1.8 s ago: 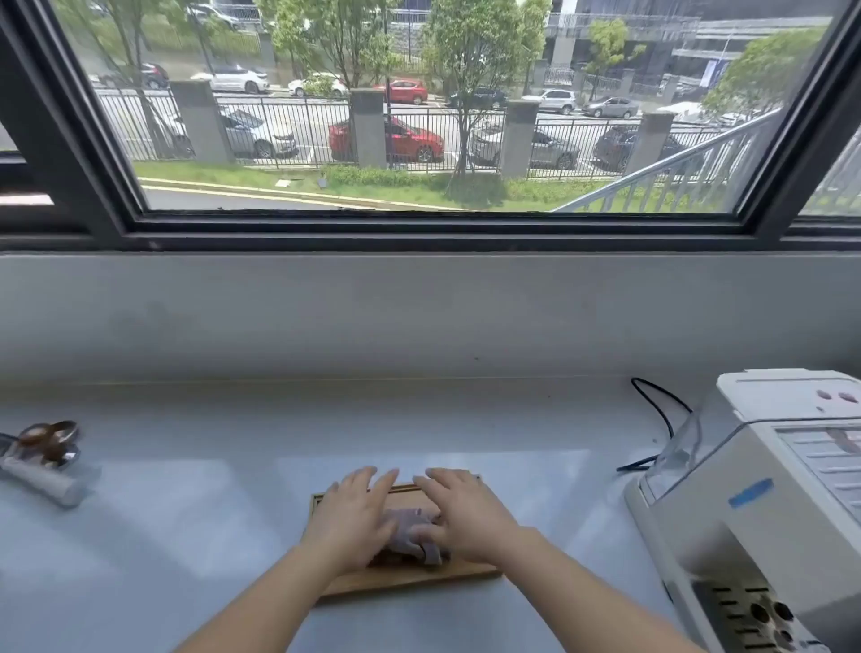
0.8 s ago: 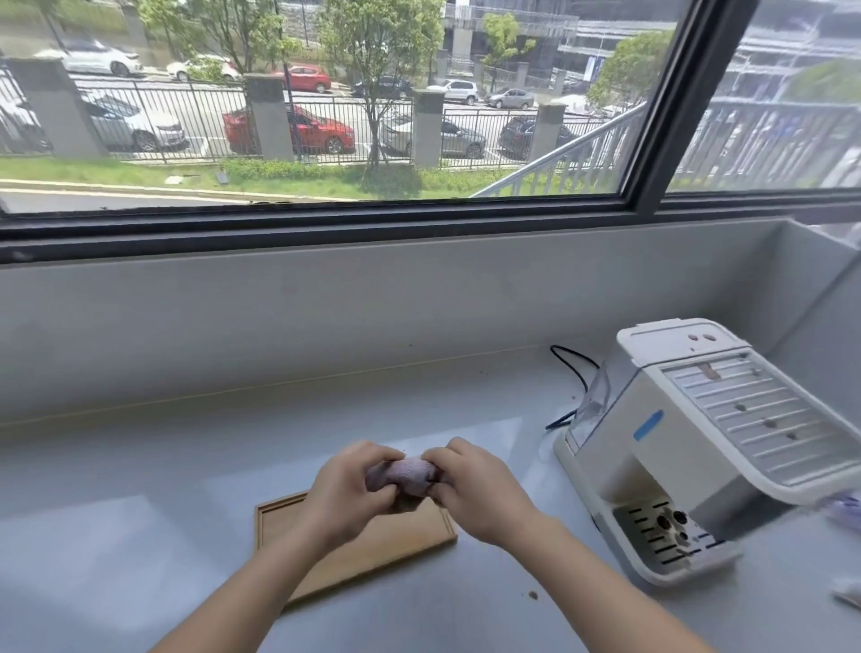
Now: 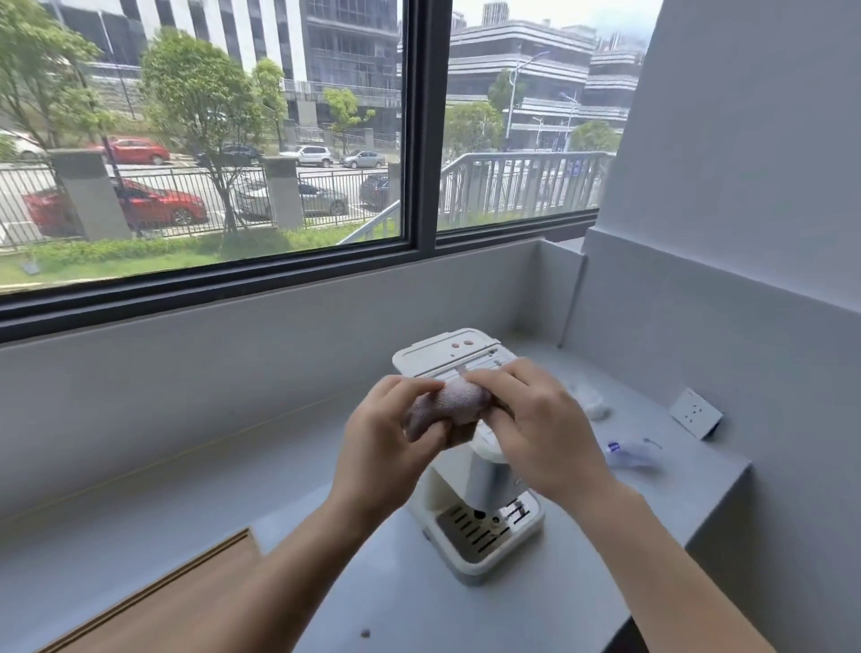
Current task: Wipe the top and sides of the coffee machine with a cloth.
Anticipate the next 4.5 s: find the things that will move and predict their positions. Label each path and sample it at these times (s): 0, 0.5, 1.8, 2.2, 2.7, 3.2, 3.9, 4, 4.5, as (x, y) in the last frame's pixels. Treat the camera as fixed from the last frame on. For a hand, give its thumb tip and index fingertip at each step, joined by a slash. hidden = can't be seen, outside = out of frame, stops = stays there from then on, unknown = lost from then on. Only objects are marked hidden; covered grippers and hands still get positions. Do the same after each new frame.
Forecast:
grey-purple cloth: (448, 405) (535, 412) (511, 369) (513, 383) (490, 375) (486, 363) (479, 371) (487, 359) (472, 405)
left hand: (439, 424)/(444, 388) (532, 435)/(506, 386) (504, 437)/(492, 440) (499, 443)/(495, 437) (502, 439)/(497, 433) (498, 442)/(494, 432) (499, 442)/(496, 433) (497, 443)/(494, 434) (483, 395)/(481, 373)
right hand: (493, 410)/(467, 381) (554, 425)/(525, 386) (515, 376)/(507, 367) (520, 393)/(511, 381) (499, 384)/(489, 375) (490, 366)/(486, 356) (488, 373)/(471, 360) (493, 361)/(482, 349) (474, 408)/(448, 382)

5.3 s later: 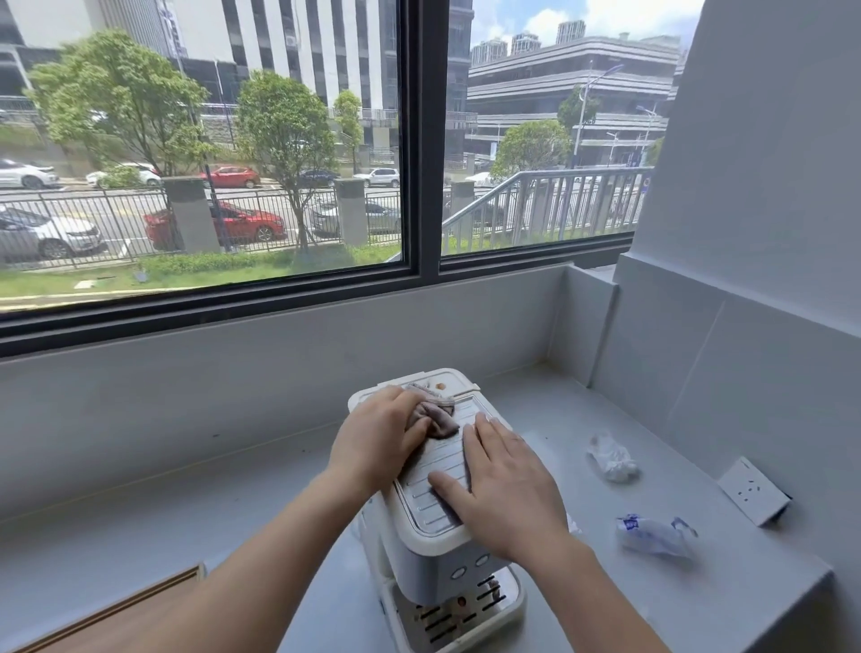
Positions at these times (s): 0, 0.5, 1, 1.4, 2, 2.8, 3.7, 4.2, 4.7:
grey-purple cloth: (432, 411) (414, 400) (437, 385) (442, 387) (420, 411) (440, 463) (458, 471) (472, 474) (567, 545)
left hand: (426, 417)/(431, 400) (409, 389)/(401, 390) (426, 378)/(441, 365) (430, 377)/(444, 365) (406, 410)/(419, 397) (399, 451)/(410, 423) (436, 527)/(416, 462) (431, 528)/(408, 470) (427, 627)/(376, 568)
right hand: (438, 469)/(469, 414) (438, 469)/(469, 416) (438, 469)/(469, 414) (438, 468)/(468, 414) (468, 453)/(473, 414) (452, 476)/(465, 463) (473, 490)/(472, 457) (492, 492)/(492, 455) (567, 558)/(565, 535)

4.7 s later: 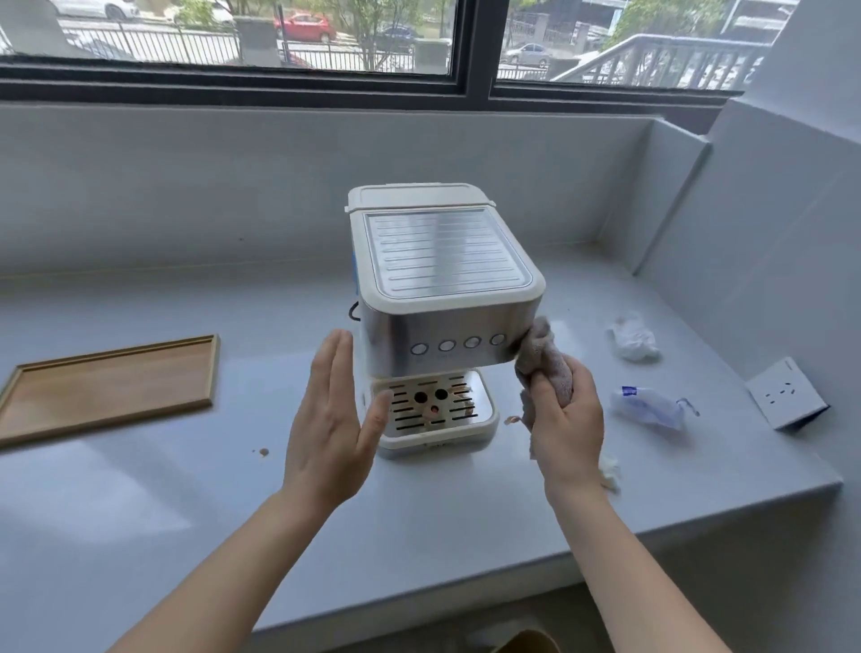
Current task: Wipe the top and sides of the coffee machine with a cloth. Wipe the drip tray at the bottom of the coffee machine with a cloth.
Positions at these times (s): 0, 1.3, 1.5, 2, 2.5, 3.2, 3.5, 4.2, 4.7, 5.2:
grey-purple cloth: (542, 364) (440, 424) (475, 414) (438, 419) (462, 396) (456, 405) (438, 394) (432, 385) (429, 398) (418, 395)
left hand: (379, 389)/(343, 333) (394, 446)/(357, 410) (395, 444)/(358, 409) (395, 445)/(359, 410) stops
right hand: (538, 375)/(543, 355) (455, 444)/(452, 423) (486, 421)/(478, 413) (456, 425)/(451, 431) (476, 396)/(469, 403) (458, 412)/(454, 396) (441, 393)/(435, 390) (433, 390)/(424, 375) (441, 413)/(436, 385) (429, 401)/(423, 394)

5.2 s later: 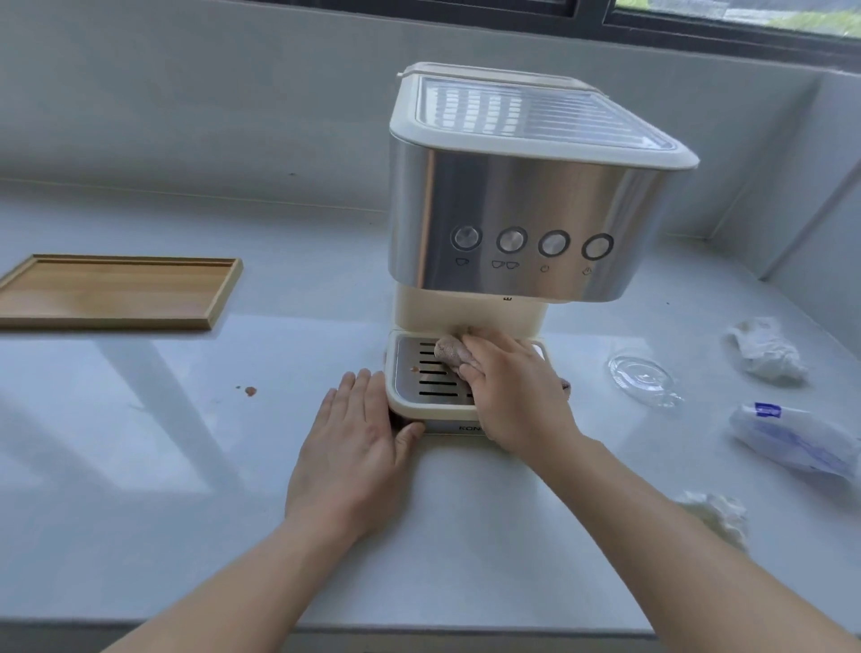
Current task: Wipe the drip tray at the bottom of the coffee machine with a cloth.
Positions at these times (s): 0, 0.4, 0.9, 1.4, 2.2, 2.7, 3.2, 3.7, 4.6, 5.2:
grey-purple cloth: (455, 354) (425, 358) (401, 347) (394, 349) (444, 385) (394, 371) (385, 339) (376, 413) (249, 372) (506, 512)
left hand: (410, 415)/(381, 364) (410, 414)/(379, 363) (410, 414)/(378, 363) (412, 413)/(375, 362) (432, 380)/(431, 370) (366, 361)/(389, 347) (368, 343)/(387, 319) (355, 412)/(380, 389) (236, 388)/(269, 373) (478, 528)/(507, 482)
right hand: (468, 364)/(462, 356) (436, 374)/(429, 350) (412, 351)/(413, 345) (399, 367)/(397, 339) (520, 389)/(512, 354) (507, 382)/(503, 365) (507, 384)/(501, 368) (508, 382)/(504, 367) (507, 383)/(503, 365) (541, 387)/(529, 367)

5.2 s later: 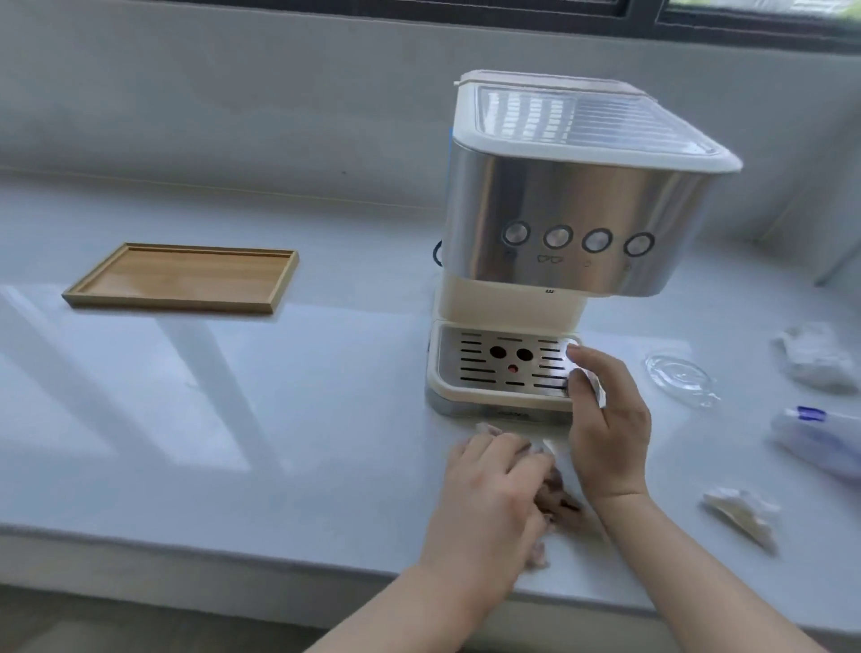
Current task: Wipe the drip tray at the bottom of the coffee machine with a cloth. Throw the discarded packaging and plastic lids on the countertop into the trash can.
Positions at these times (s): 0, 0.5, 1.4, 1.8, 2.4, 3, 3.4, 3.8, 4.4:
grey-purple cloth: (541, 487) (558, 441) (419, 453) (319, 426) (217, 419) (221, 423) (218, 426) (234, 428) (234, 428)
left hand: (514, 501)/(542, 462) (441, 415)/(437, 366) (377, 489)/(392, 426) (259, 446)/(288, 413) (149, 448)/(173, 408) (159, 457)/(178, 409) (160, 440)/(164, 373) (175, 450)/(187, 374) (468, 471)/(445, 340)
right hand: (578, 378)/(567, 358) (588, 478)/(562, 436) (438, 510)/(443, 445) (344, 456)/(334, 414) (250, 430)/(229, 397) (243, 442)/(232, 398) (242, 439)/(249, 377) (313, 446)/(346, 366) (682, 525)/(694, 382)

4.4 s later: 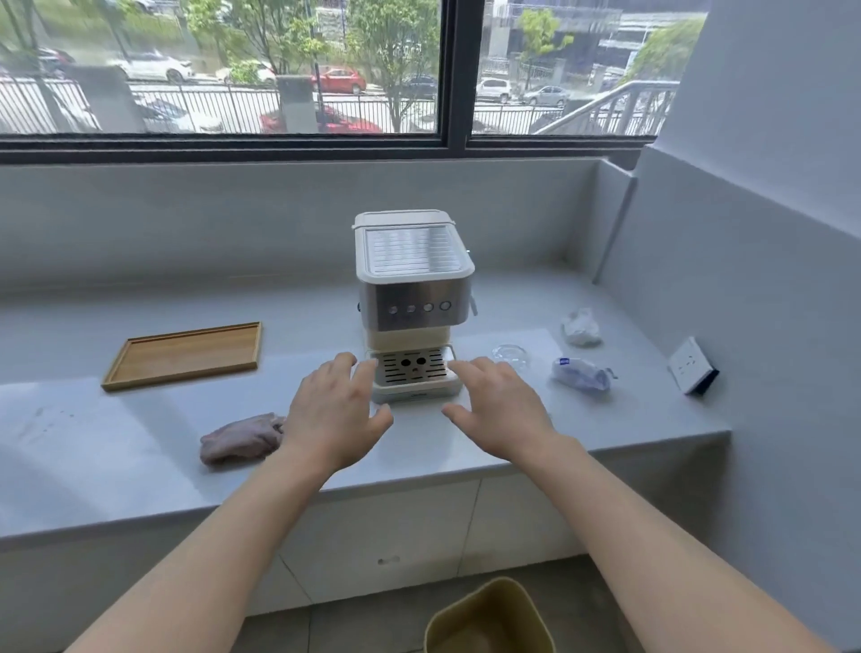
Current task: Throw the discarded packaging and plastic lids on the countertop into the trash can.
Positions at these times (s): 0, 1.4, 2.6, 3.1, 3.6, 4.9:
clear plastic wrapper with blue label: (583, 374) (576, 371) (495, 520) (504, 594) (499, 631) (518, 639)
small crumpled stained tissue: hidden (551, 407) (472, 553) (476, 610) (477, 641) outside
left hand: (383, 401)/(370, 363) (556, 412)/(549, 386) (474, 561)/(475, 550) (476, 616)/(475, 606) (475, 643)/(471, 632) (472, 609)/(451, 582)
right hand: (446, 401)/(452, 360) (594, 373)/(599, 361) (526, 526)/(516, 521) (527, 592)/(525, 593) (510, 624)/(508, 619) (537, 575)/(526, 547)

